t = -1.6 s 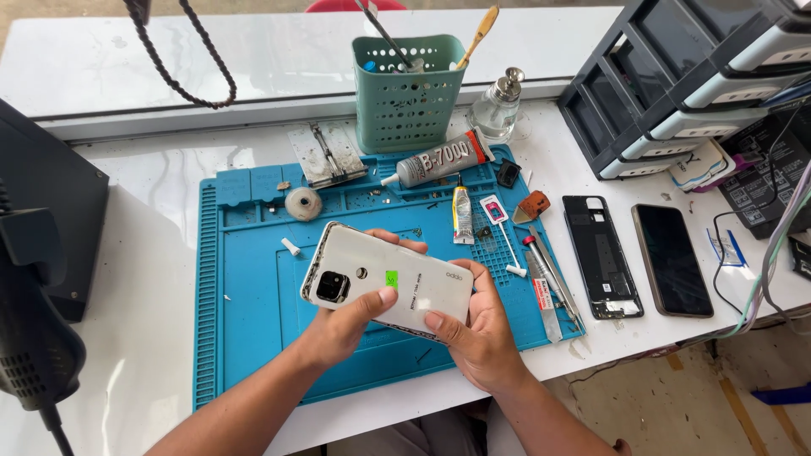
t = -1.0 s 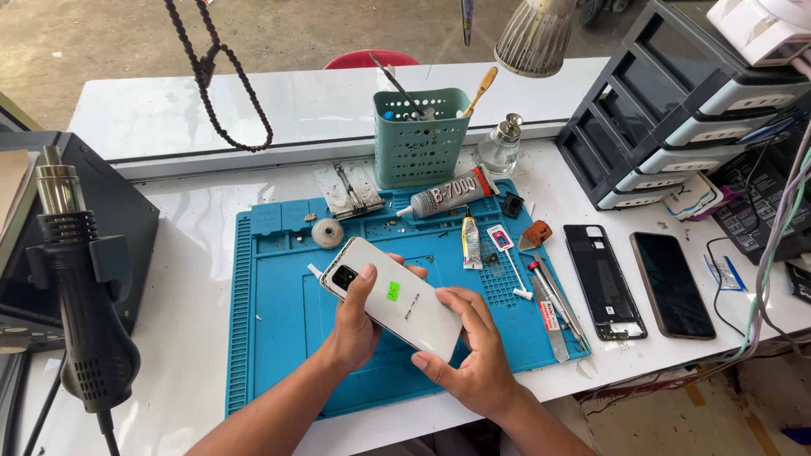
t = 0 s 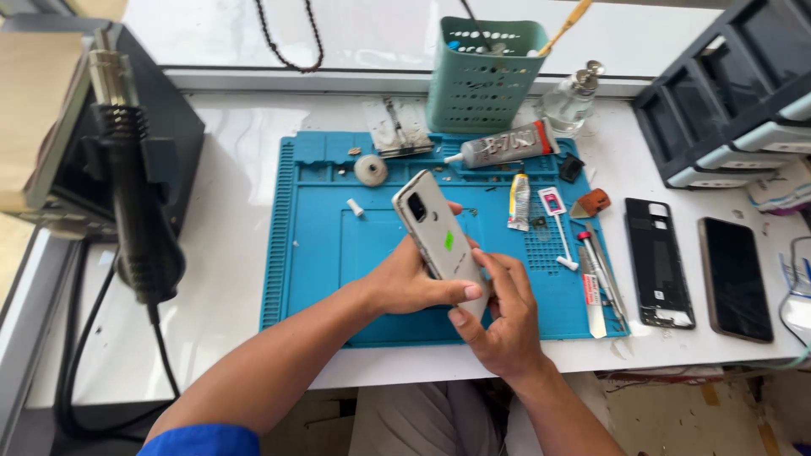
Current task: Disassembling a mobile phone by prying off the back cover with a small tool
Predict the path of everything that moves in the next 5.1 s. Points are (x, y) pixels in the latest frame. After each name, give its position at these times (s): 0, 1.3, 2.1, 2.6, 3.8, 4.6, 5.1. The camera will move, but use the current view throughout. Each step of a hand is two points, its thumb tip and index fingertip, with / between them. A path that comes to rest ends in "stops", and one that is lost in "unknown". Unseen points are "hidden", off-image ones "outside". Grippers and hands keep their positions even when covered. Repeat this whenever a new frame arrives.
white smartphone body: (437, 247) (436, 242) (440, 237) (443, 247) (449, 254) (464, 290) (463, 288)
white phone back cover with grey inside: (445, 246) (481, 225) (502, 215) (566, 200) (570, 175) stops
left hand: (473, 289)/(464, 209) (462, 264)/(467, 211) (457, 255)/(476, 224) (452, 270)/(484, 222) (441, 276)/(488, 245) (461, 312)/(486, 325) (463, 314)/(485, 320)
right hand: (457, 310)/(476, 252) (523, 282)/(477, 271) (521, 276)/(517, 252) (568, 265)/(605, 230) (557, 236)/(572, 207) (494, 258)/(499, 229) (491, 253)/(496, 229)

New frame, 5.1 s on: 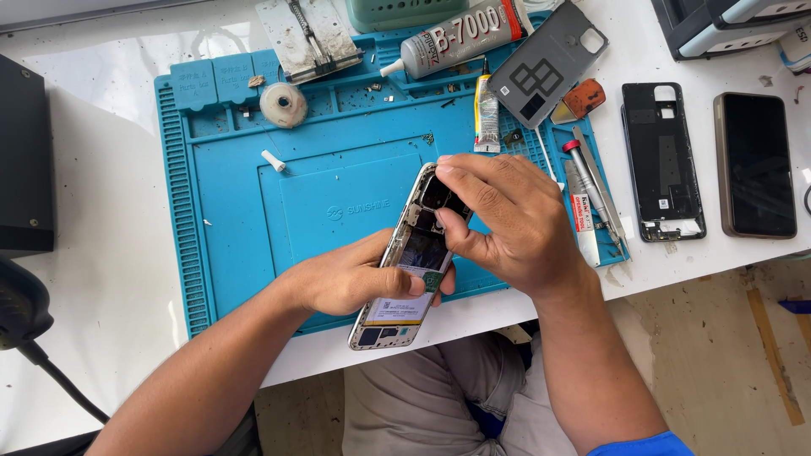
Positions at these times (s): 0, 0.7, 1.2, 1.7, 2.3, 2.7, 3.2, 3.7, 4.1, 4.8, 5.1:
white smartphone body: (412, 257) (406, 261) (406, 253) (403, 257) (399, 255) (405, 259) (445, 261) (445, 240) (446, 232) (430, 231) (423, 232)
left hand: (416, 289)/(449, 285) (429, 295)/(446, 280) (433, 298)/(458, 225) (430, 313)/(464, 210) (445, 309)/(458, 237) (424, 300)/(463, 234) (447, 340)/(469, 202) (446, 292)/(452, 180) (443, 271)/(444, 194) (411, 218)/(458, 248) (399, 198)/(472, 233)
right hand: (442, 205)/(442, 172) (440, 203)/(436, 170) (426, 249)/(428, 223) (414, 250)/(413, 241) (410, 266)/(395, 252) (487, 210)/(480, 178) (498, 209)/(458, 197) (515, 210)/(488, 180) (529, 204)/(487, 180) (512, 194)/(482, 198) (504, 190)/(479, 197)

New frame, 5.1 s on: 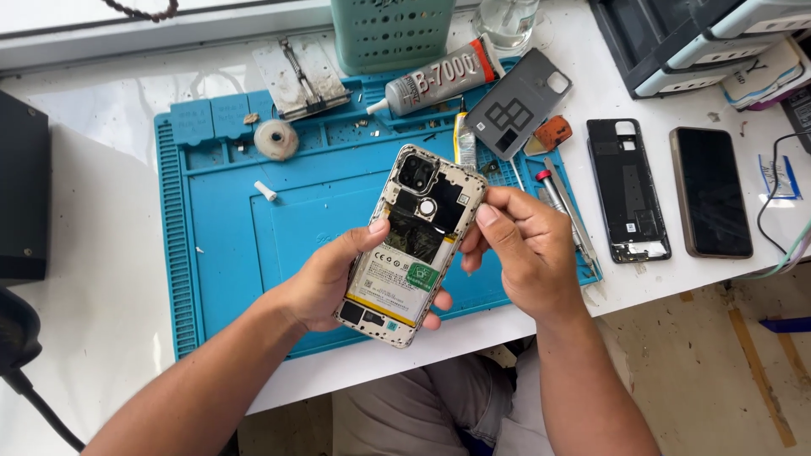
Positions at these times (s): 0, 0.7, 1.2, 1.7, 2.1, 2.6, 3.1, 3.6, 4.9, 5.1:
white smartphone body: (412, 246) (420, 255) (411, 255) (442, 214) (463, 211) (390, 199) (338, 189) (348, 200) (364, 204) (362, 204)
left hand: (389, 214)/(458, 247) (391, 251)/(456, 270) (379, 235)/(453, 266) (360, 204)/(436, 239) (366, 185)/(411, 201) (380, 195)/(387, 203) (359, 182)/(357, 182) (379, 202)/(369, 190) (386, 197)/(345, 224) (384, 195)/(352, 222)
right hand: (486, 207)/(463, 214) (497, 210)/(475, 195) (487, 206)/(465, 200) (524, 187)/(506, 175) (543, 221)/(527, 197) (466, 258)/(439, 236) (414, 281)/(395, 236) (424, 267)/(409, 259) (434, 248)/(431, 253) (430, 250)/(426, 248)

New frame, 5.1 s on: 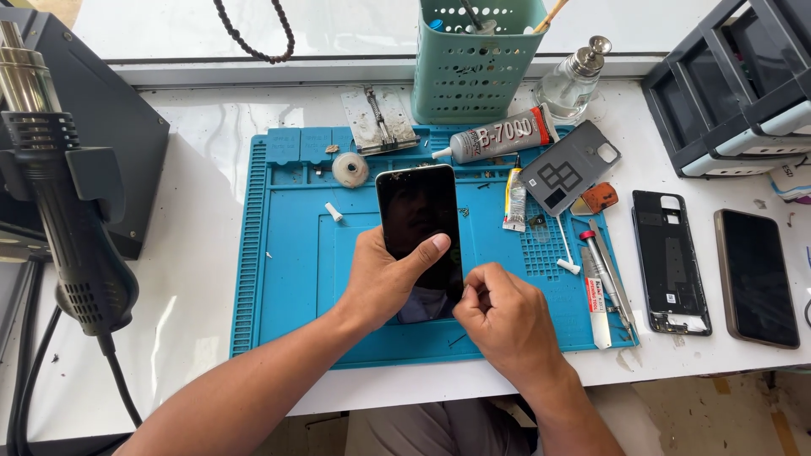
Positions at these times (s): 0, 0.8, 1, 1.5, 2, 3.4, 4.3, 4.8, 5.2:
white smartphone body: (421, 242) (420, 244) (422, 245) (424, 247) (419, 241) (388, 225) stops
SIM card tray: hidden (471, 295) (473, 297) (471, 299) (476, 295) (451, 190) stops
left hand: (445, 237)/(412, 257) (450, 240)/(427, 258) (453, 240)/(432, 259) (452, 241)/(429, 259) (442, 241)/(427, 250) (409, 210)/(398, 238) (419, 208)/(402, 237) (407, 216)/(393, 231) (403, 213)/(397, 224)
right hand: (474, 294)/(471, 291) (486, 294)/(464, 285) (489, 295)/(464, 283) (496, 295)/(465, 275) (500, 287)/(477, 269) (471, 192)/(463, 189) (474, 182)/(463, 177) (456, 256)/(436, 255) (459, 285)/(438, 287)

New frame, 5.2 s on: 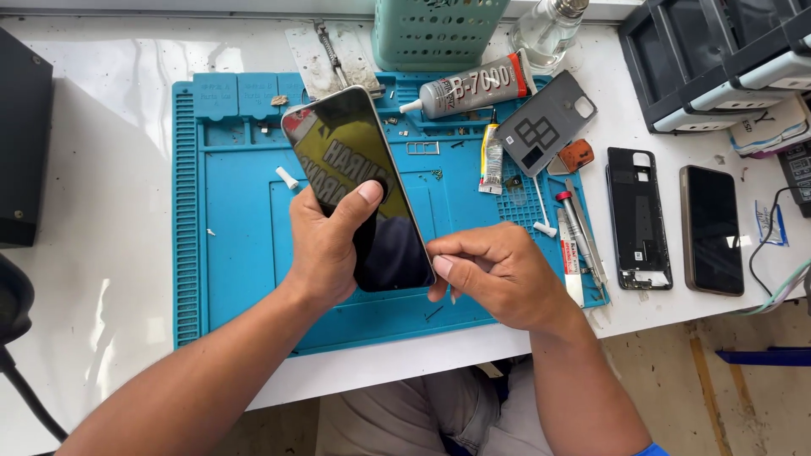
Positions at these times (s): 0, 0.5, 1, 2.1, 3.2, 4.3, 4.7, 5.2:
white smartphone body: (360, 190) (366, 199) (361, 202) (366, 204) (365, 206) (375, 216) stops
left hand: (375, 182)/(368, 195) (390, 197)/(384, 193) (382, 202)/(380, 193) (386, 202)/(381, 199) (381, 200)/(385, 184) (395, 207)/(380, 219) (396, 207)/(386, 217) (401, 214)/(390, 222)
right hand: (442, 262)/(419, 265) (435, 276)/(419, 284) (429, 277)/(419, 290) (431, 268)/(417, 278) (428, 266)/(422, 279) (430, 255)/(419, 255) (431, 255)/(419, 246) (435, 248)/(421, 243)

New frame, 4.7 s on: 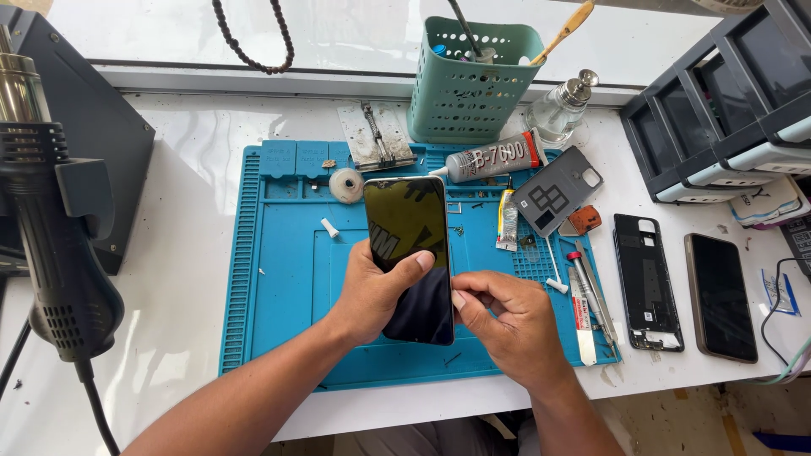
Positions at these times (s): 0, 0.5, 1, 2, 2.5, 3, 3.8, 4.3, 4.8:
white smartphone body: (411, 260) (411, 261) (420, 270) (430, 280) (432, 283) (437, 285) (443, 294) (446, 298) (447, 301)
left hand: (427, 253)/(417, 261) (431, 259)/(420, 265) (443, 267)/(431, 278) (461, 273)/(448, 286) (465, 276)/(460, 282) (456, 283)/(462, 275) (463, 297)/(467, 288) (466, 304)/(460, 305) (468, 304)/(460, 298)
right hand: (456, 296)/(445, 288) (459, 290)/(446, 285) (463, 281)/(452, 283) (475, 271)/(464, 268) (478, 271)/(469, 249) (482, 271)/(483, 221) (496, 275)/(499, 223) (500, 271)/(500, 227) (503, 266)/(501, 232)

